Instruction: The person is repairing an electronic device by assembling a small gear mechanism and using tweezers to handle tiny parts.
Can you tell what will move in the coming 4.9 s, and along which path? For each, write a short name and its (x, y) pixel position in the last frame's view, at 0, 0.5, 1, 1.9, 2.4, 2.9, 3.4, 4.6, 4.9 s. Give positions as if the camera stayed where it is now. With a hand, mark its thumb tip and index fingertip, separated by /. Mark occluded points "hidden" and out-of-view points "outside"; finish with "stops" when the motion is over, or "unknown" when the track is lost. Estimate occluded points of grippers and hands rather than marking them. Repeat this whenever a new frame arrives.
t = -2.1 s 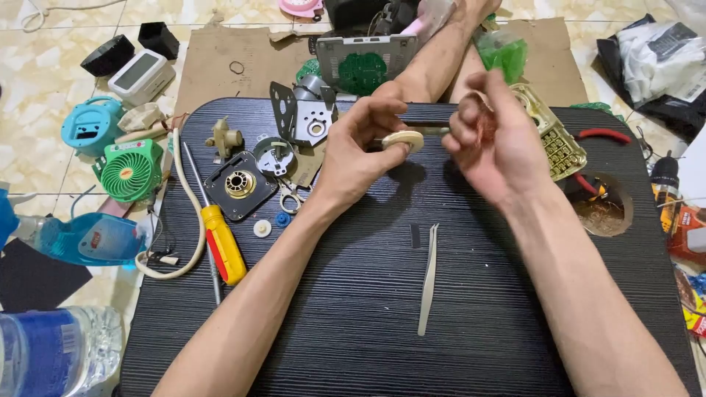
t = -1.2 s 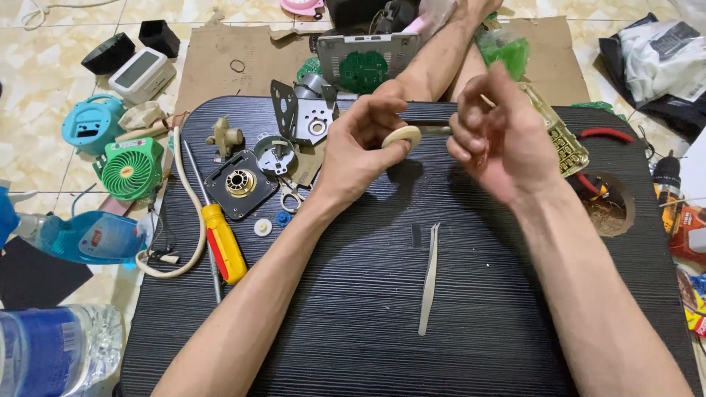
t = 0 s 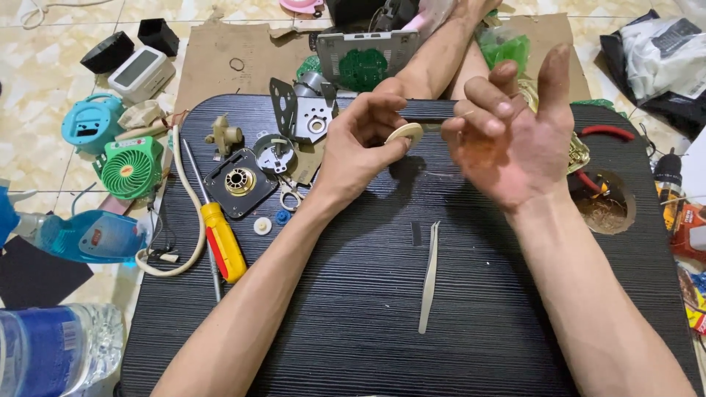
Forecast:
cream plastic coil spool: (404, 133) (402, 138) (401, 130) (398, 131) (403, 130) (399, 134) (400, 136) (396, 132) (389, 140)
bundle of thin copper wire: (480, 152) (478, 130) (478, 141) (477, 158) (466, 166) (454, 174) hidden (444, 164) (445, 167)
left hand: (406, 146)/(405, 107) (406, 147)/(403, 108) (409, 141)/(399, 101) (407, 143)/(402, 105) (408, 142)/(401, 103) (404, 145)/(399, 107) (410, 141)/(399, 102) (397, 124)/(393, 113) (397, 131)/(396, 116)
right hand: (565, 53)/(519, 73) (567, 62)/(506, 72) (422, 141)/(430, 126) (471, 86)/(459, 102) (444, 91)/(453, 98) (464, 93)/(466, 101) (445, 82)/(450, 89) (518, 71)/(499, 84) (534, 64)/(507, 73)

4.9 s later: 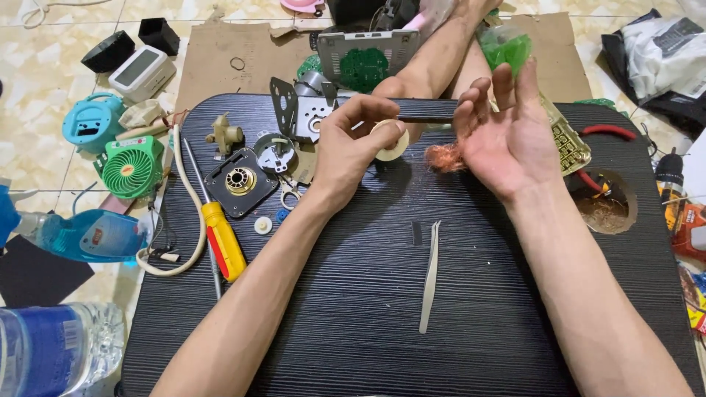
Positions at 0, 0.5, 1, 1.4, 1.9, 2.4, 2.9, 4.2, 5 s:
cream plastic coil spool: (389, 139) (385, 126) (384, 119) (391, 115) (394, 115) (399, 128) (408, 144) (392, 131) (393, 133)
bundle of thin copper wire: (443, 158) (443, 158) hidden hidden hidden (482, 153) (486, 126) hidden hidden
metal tweezers: (430, 276) (430, 276) (432, 261) (435, 236) stops
left hand: (398, 130)/(396, 115) (388, 108)/(382, 92) (378, 102)/(373, 86) (381, 101)/(376, 83) (386, 103)/(377, 83) (405, 123)/(389, 93) (422, 142)/(410, 105) (402, 124)/(392, 97) (402, 126)/(393, 100)
right hand: (535, 63)/(508, 72) (455, 116)/(452, 102) (428, 183)/(419, 176) (464, 140)/(439, 131) (411, 141)/(415, 139) (470, 98)/(464, 104) (501, 68)/(491, 76) (444, 159)/(440, 150) (428, 151)/(431, 151)

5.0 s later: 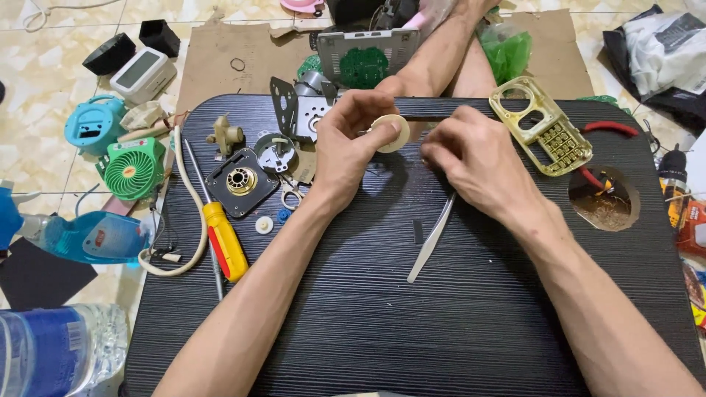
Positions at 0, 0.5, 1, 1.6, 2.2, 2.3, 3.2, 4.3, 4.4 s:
cream plastic coil spool: (390, 132) (388, 130) (391, 129) (404, 137) (399, 144) (397, 144) (417, 119) (413, 106) (412, 107)
bundle of thin copper wire: hidden hidden hidden (493, 114) hidden hidden (468, 135) hidden hidden
left hand: (400, 125)/(390, 99) (396, 122)/(386, 95) (400, 122)/(389, 95) (417, 143)/(410, 109) (417, 138)/(404, 101) (418, 143)/(407, 104) (419, 134)/(408, 111) (406, 112)/(407, 104) (408, 112)/(408, 104)
right hand: (426, 150)/(429, 150) (458, 111)/(468, 107) (443, 115)/(433, 135) (503, 65)/(482, 83) (444, 95)/(442, 115) (467, 74)/(448, 101) (424, 133)/(427, 112) (419, 128)/(408, 102) (407, 128)/(402, 119)

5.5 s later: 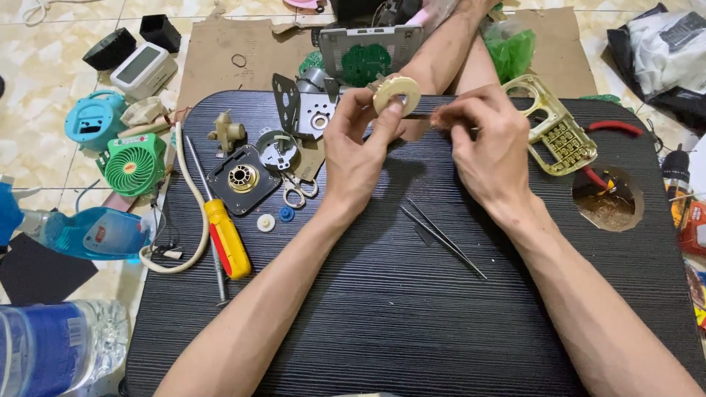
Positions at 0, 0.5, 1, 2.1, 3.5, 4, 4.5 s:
cream plastic coil spool: (397, 96) (380, 98) (374, 97) (382, 103) (395, 108) (409, 119) (408, 120)
bundle of thin copper wire: (439, 119) (469, 107) (458, 121) hidden hidden hidden hidden
gold plastic keypad casing: (548, 126) (548, 126) (548, 126) (554, 139) stops
left hand: (399, 104)/(388, 97) (381, 101)/(378, 105) (372, 97)/(375, 104) (379, 100)/(380, 111) (391, 107)/(391, 104) (413, 131)/(412, 116) (416, 133)/(413, 116)
right hand: (454, 119)/(436, 114) (482, 107)/(487, 93) (472, 139)/(456, 130) (454, 139)/(465, 126) (462, 128)/(481, 139) (426, 136)/(434, 114) (441, 132)/(450, 114)

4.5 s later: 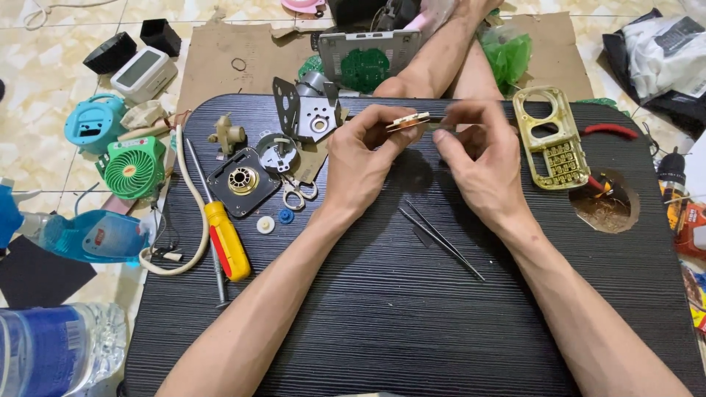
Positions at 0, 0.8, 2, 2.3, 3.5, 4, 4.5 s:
cream plastic coil spool: (408, 121) (399, 109) (400, 98) (414, 119) (399, 106) (403, 110) (407, 118)
metal tweezers: (441, 239) (441, 239) (441, 239) (441, 239) (429, 173) (464, 138) (465, 128)
left hand: (415, 134)/(412, 118) (404, 109)/(403, 100) (395, 109)/(379, 82) (410, 124)/(406, 96) (395, 108)/(382, 100) (404, 115)/(392, 104) (408, 126)/(399, 115)
right hand: (440, 134)/(450, 116) (461, 117)/(452, 122) (444, 125)/(438, 129) (421, 145)/(422, 120) (416, 181)/(434, 165) (462, 130)/(469, 93) (502, 98)/(461, 117)

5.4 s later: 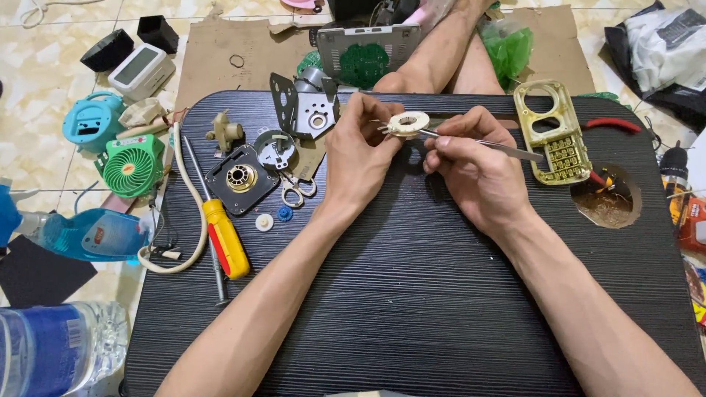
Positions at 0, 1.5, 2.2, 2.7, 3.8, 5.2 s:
cream plastic coil spool: (407, 122) (405, 124) (420, 144) (408, 126) (409, 137) (404, 131)
metal tweezers: (482, 144) (450, 192) stops
left hand: (405, 135)/(388, 119) (407, 136)/(391, 124) (415, 153)/(414, 144) (414, 134)/(405, 120) (411, 147)/(413, 113) (408, 140)/(402, 104)
right hand: (441, 140)/(447, 134) (460, 157)/(438, 163) (421, 118)/(414, 115) (489, 89)/(483, 90) (544, 60)/(527, 66) (450, 111)/(452, 113)

